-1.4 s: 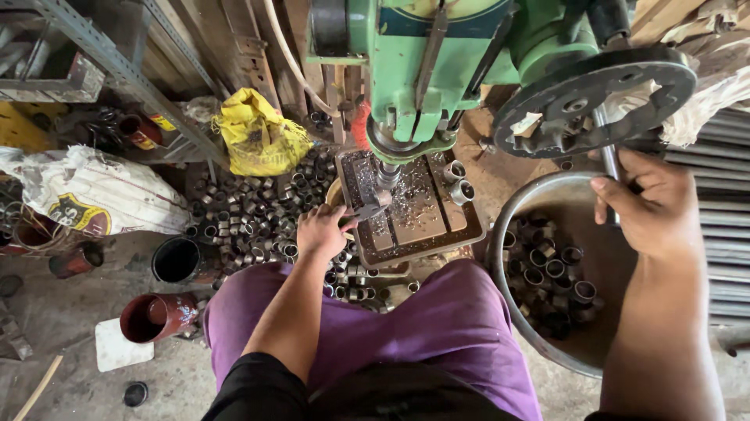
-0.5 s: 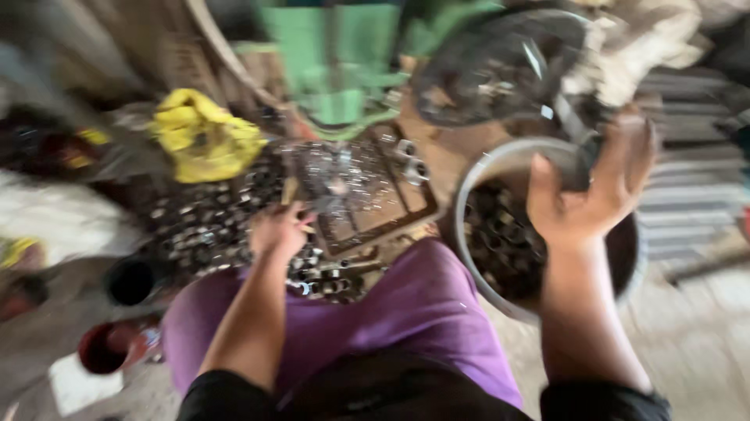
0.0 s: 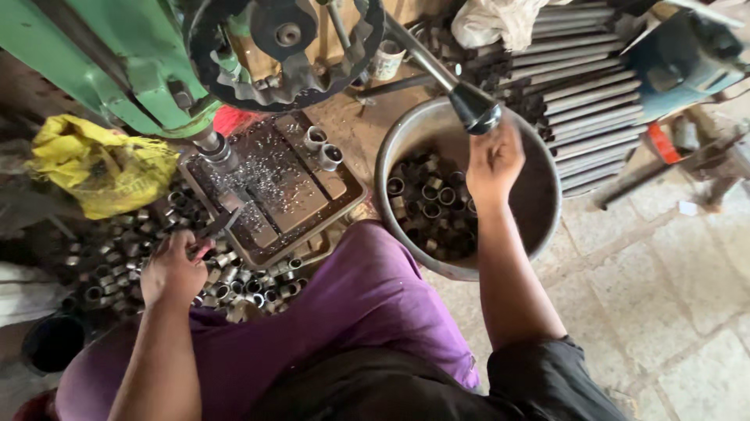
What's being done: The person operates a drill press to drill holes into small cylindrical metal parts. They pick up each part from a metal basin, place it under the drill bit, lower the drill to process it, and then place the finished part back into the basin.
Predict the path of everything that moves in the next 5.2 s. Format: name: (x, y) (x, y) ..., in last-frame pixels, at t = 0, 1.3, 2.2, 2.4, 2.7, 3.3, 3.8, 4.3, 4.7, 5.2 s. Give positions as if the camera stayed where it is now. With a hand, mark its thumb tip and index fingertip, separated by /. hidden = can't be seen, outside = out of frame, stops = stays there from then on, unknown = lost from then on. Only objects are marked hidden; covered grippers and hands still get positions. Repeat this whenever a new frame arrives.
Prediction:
metal pliers: (211, 232) (268, 252) (281, 247) (262, 242) (236, 227) (242, 222) stops
black drill press feed wheel with lever: (287, 35) (287, 35) (287, 35) (287, 35) (287, 35) (367, 44) (390, 38) (378, 41) (377, 43) (373, 45)
small cylindrical metal sleeve: hidden (370, 212) (310, 221) (287, 214) (254, 201) (256, 197) stops
left hand: (197, 259)/(192, 240) (246, 280)/(252, 271) (250, 273)/(255, 265) (237, 262)/(241, 247) (228, 242)/(211, 232) (235, 236)/(218, 229) (237, 234)/(222, 225) stops
right hand: (472, 136)/(486, 129) (380, 202)/(371, 199) (312, 213)/(311, 202) (330, 202)/(331, 186) (411, 165)/(413, 136) (431, 92)/(427, 76) (412, 106)/(413, 111) (406, 109)/(406, 109) (412, 109)/(411, 106) (424, 105)/(424, 106)

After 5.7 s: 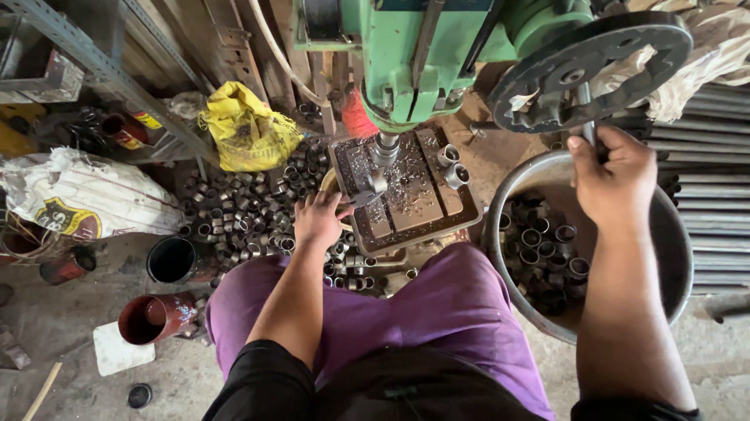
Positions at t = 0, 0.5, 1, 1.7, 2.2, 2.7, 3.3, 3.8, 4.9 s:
black drill press feed wheel with lever: (588, 75) (593, 71) (617, 68) (623, 66) (633, 67) (624, 77) (599, 74) (601, 69) (598, 54)
left hand: (352, 207)/(339, 196) (351, 209)/(339, 200) (350, 212)/(337, 201) (350, 210)/(338, 201) (348, 212)/(339, 199) (347, 212)/(340, 202) (347, 214)/(336, 201) (346, 210)/(336, 200) (334, 205)/(329, 194)
right hand: (572, 140)/(571, 147) (562, 135)/(565, 140) (564, 135)/(562, 141) (560, 130)/(558, 141) (579, 122)/(568, 145) (578, 38)/(567, 38) (601, 134)/(603, 116) (581, 155)/(583, 149) (700, 152)/outside

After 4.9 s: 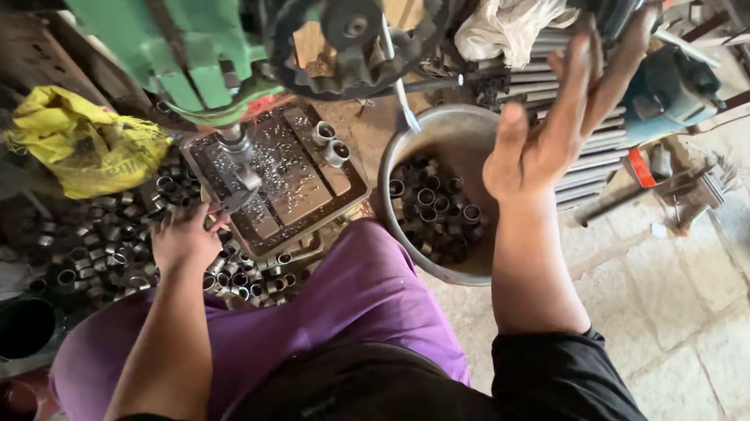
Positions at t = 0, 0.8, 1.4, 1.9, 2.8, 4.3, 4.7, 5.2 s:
metal pliers: (230, 205) (177, 245) (219, 239) (310, 244) (263, 225) (243, 207) stops
black drill press feed wheel with lever: (357, 26) (366, 59) (366, 59) (366, 59) (366, 59) (413, 30) (421, 32) (426, 31)
small cylindrical metal sleeve: hidden hidden (425, 191) (352, 212) (286, 203) (260, 183) stops
left hand: (217, 220)/(208, 209) (159, 271)/(153, 258) (207, 259)/(203, 255) (284, 262)/(286, 244) (251, 234)/(228, 227) (233, 215)/(219, 207) (235, 219)/(221, 211) (241, 218)/(226, 212)
right hand: (506, 106)/(585, 53) (418, 226)/(420, 228) (432, 201)/(430, 191) (361, 218)/(352, 199) (373, 201)/(370, 181) (443, 107)/(438, 105) stops

